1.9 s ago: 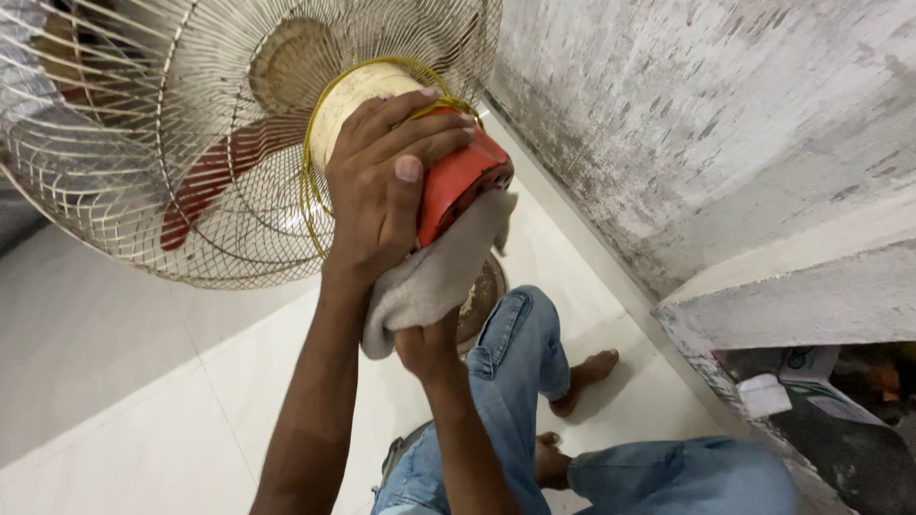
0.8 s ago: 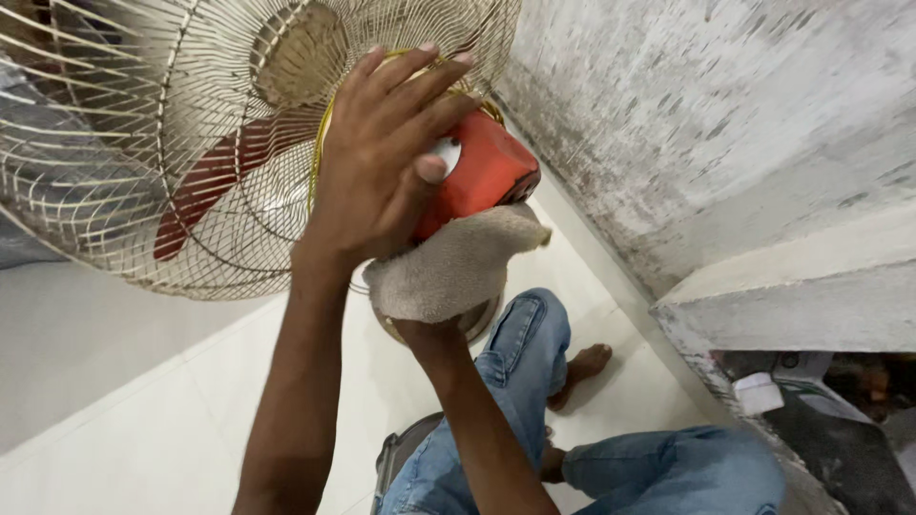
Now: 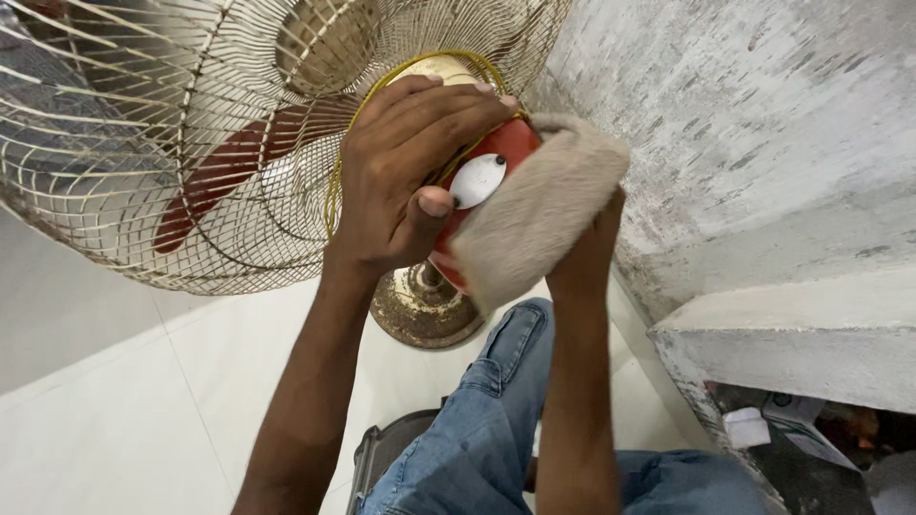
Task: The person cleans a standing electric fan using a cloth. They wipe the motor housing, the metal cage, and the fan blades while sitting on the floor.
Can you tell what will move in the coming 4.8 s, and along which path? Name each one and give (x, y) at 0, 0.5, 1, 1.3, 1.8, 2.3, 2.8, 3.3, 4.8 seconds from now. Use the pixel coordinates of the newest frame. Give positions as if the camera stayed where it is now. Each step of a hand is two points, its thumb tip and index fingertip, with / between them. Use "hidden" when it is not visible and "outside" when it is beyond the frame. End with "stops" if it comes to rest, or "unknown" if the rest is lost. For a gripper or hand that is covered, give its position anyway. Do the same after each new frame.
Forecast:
grey cleaning cloth: (541, 207) (516, 278) (460, 332) (482, 323) (428, 326) (357, 333) (319, 338) (367, 243) (301, 284)
standing fan with red motor housing: (422, 122) (427, 119) (436, 112) (439, 99) (421, 119) (422, 138) (421, 133) (435, 135) (434, 149)
left hand: (438, 196)/(501, 108) (431, 182)/(498, 115) (433, 173)/(483, 120) (368, 199)/(416, 138) (5, 229)/(30, 154) (93, 312)/(122, 225) (96, 326)/(117, 204) (76, 310)/(137, 195) (77, 290)/(152, 188)
right hand: (529, 195)/(549, 160) (462, 270)/(492, 241) (424, 342)/(451, 311) (461, 326)/(482, 296) (424, 336)/(439, 307) (300, 377)/(318, 342) (254, 402)/(242, 391) (329, 328)/(296, 322) (251, 318)/(284, 272)

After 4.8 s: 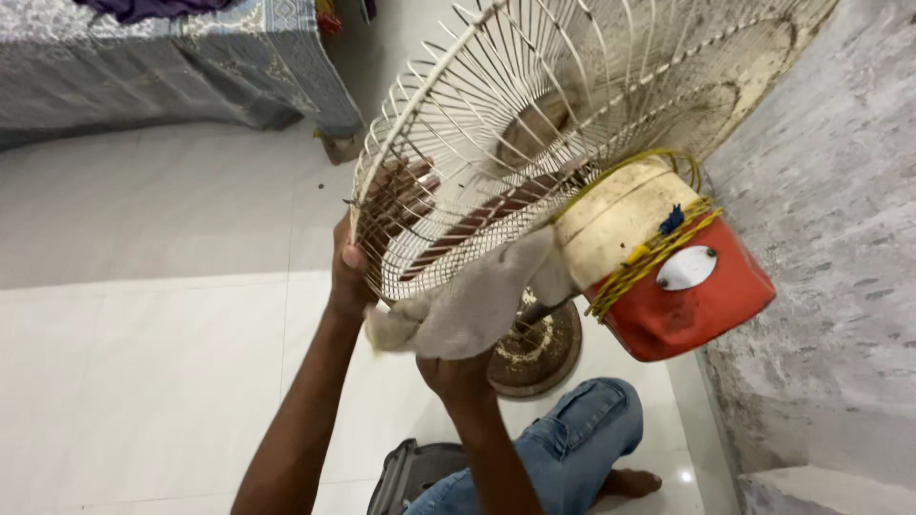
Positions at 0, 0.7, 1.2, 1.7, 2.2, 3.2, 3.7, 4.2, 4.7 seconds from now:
grey cleaning cloth: (472, 303) (455, 335) (477, 341) (472, 356) (443, 315) (503, 316) (416, 345) (502, 296) (476, 304)
standing fan with red motor housing: (615, 222) (601, 205) (594, 199) (602, 198) (612, 207) (613, 214) (604, 209) stops
left hand: (348, 256)/(398, 184) (332, 196)/(396, 163) (334, 200)/(396, 159) (338, 213)/(395, 166) (349, 252)/(394, 160) (328, 240)/(391, 183) (324, 240)/(379, 183) (319, 243)/(375, 175) (318, 242)/(374, 183)
right hand: (417, 313)/(468, 290) (424, 354)/(475, 325) (444, 362)/(493, 331) (406, 382)/(457, 348) (382, 342)/(440, 301) (471, 325)/(511, 311) (374, 373)/(417, 336) (463, 307)/(485, 289) (436, 316)/(454, 300)

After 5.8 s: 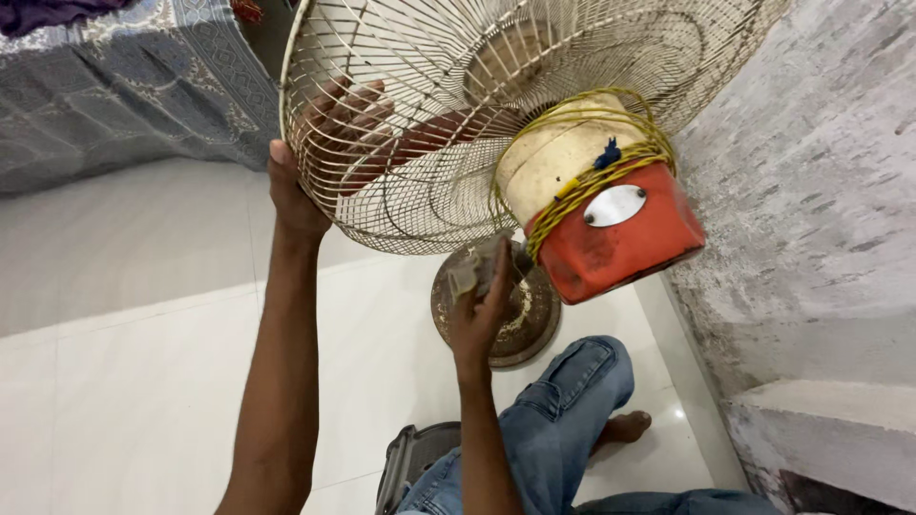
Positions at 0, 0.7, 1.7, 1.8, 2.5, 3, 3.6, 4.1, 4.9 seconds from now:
grey cleaning cloth: (478, 267) (655, 340) (651, 132) (621, 135) (442, 274) (432, 258) (528, 292) (525, 286) (520, 276)
standing fan with red motor housing: (561, 154) (557, 143) (557, 147) (548, 138) (550, 136) (564, 136) stops
left hand: (273, 143)/(341, 101) (273, 126)/(344, 71) (258, 149)/(329, 81) (257, 151)/(326, 83) (264, 166)/(322, 98) (271, 196)/(319, 121) (257, 164)/(319, 100) (289, 202)/(299, 164) (527, 279)/(523, 250)
right hand: (468, 276)/(507, 241) (629, 345)/(699, 346) (654, 137)/(667, 145) (649, 143)/(666, 136) (463, 264)/(472, 199) (417, 252)/(445, 217) (559, 305)/(569, 295) (503, 235)/(510, 228) (589, 295)/(566, 266)

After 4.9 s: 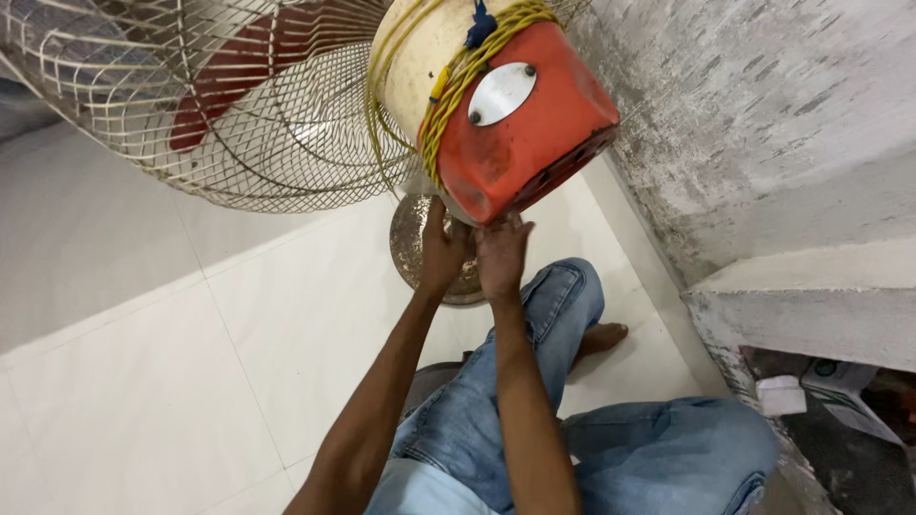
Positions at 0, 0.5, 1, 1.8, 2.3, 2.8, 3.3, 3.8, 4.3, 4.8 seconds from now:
grey cleaning cloth: (455, 217) hidden hidden (467, 229) (467, 213) (520, 205) hidden hidden hidden hidden
left hand: (463, 219)/(453, 189) (481, 206)/(454, 181) (483, 225)/(466, 200) (476, 229)/(459, 203) (474, 223)/(448, 201) (483, 195)/(469, 173) (477, 206)/(471, 192) (483, 210)/(481, 200) (476, 207)/(473, 201) (489, 200)/(454, 172)
right hand: (529, 222)/(502, 196) (476, 226)/(471, 213) (465, 231)/(467, 223) (463, 230)/(479, 213) (510, 232)/(506, 224) (505, 223)/(512, 205) (478, 209)/(487, 191) (490, 216)/(481, 205) (503, 229)/(491, 204) (520, 235)/(513, 207)

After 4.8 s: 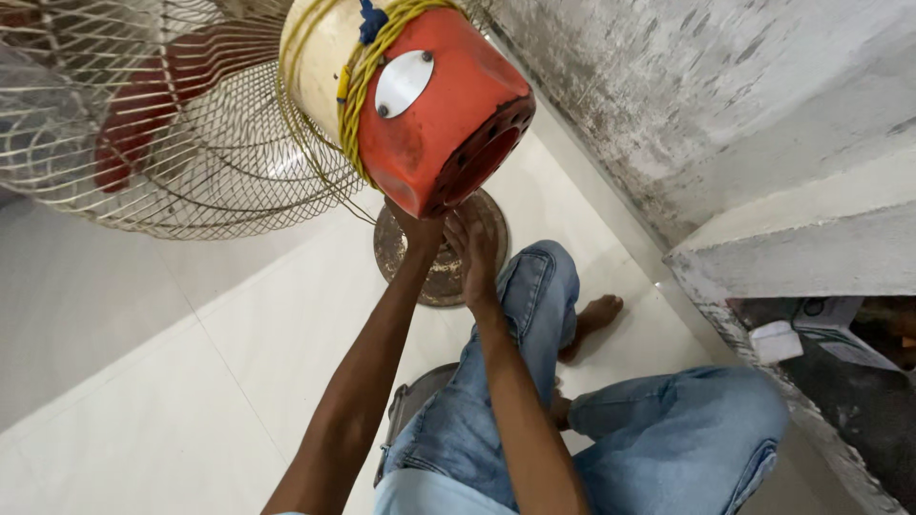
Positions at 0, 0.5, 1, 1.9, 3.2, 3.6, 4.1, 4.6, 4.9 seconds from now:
left hand: (449, 196)/(409, 174) (460, 227)/(441, 206) (454, 226)/(441, 210) (436, 182)/(411, 167) (434, 203)/(419, 178) (435, 189)/(415, 169) (445, 216)/(432, 197) (448, 212)/(437, 196) (443, 202)/(429, 183)
right hand: (480, 224)/(472, 199) (466, 232)/(480, 211) (447, 237)/(452, 224) (457, 232)/(454, 207) (435, 243)/(440, 219) (417, 254)/(429, 218) (432, 241)/(431, 223) (431, 234)/(434, 224) (435, 236)/(439, 222)

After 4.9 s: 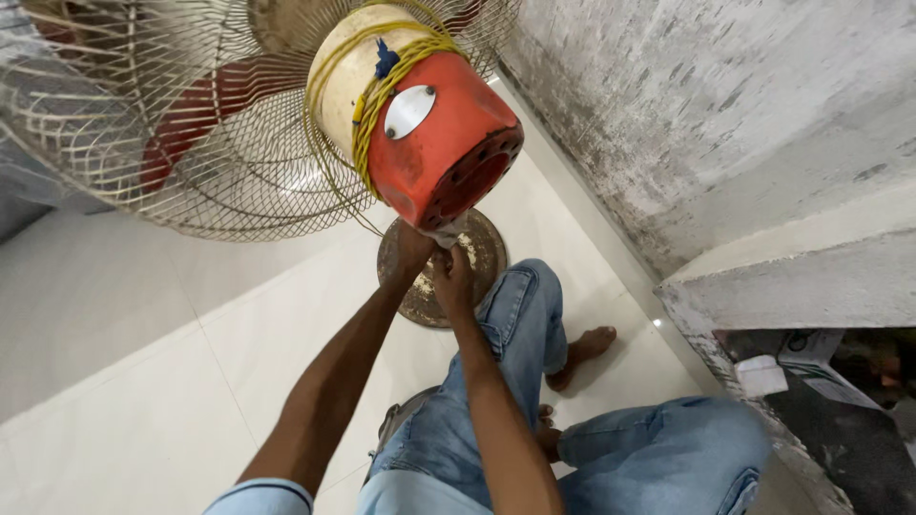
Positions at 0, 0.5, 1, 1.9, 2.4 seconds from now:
grey cleaning cloth: (448, 233) (454, 222) hidden hidden (421, 241)
left hand: (446, 221)/(434, 204) (441, 212)/(419, 189) (450, 221)/(437, 201) (456, 235)/(449, 223) (430, 244)/(419, 224)
right hand: (435, 252)/(441, 240) (429, 268)/(444, 236) (453, 251)/(458, 234) (443, 254)/(454, 242) (449, 248)/(461, 228)

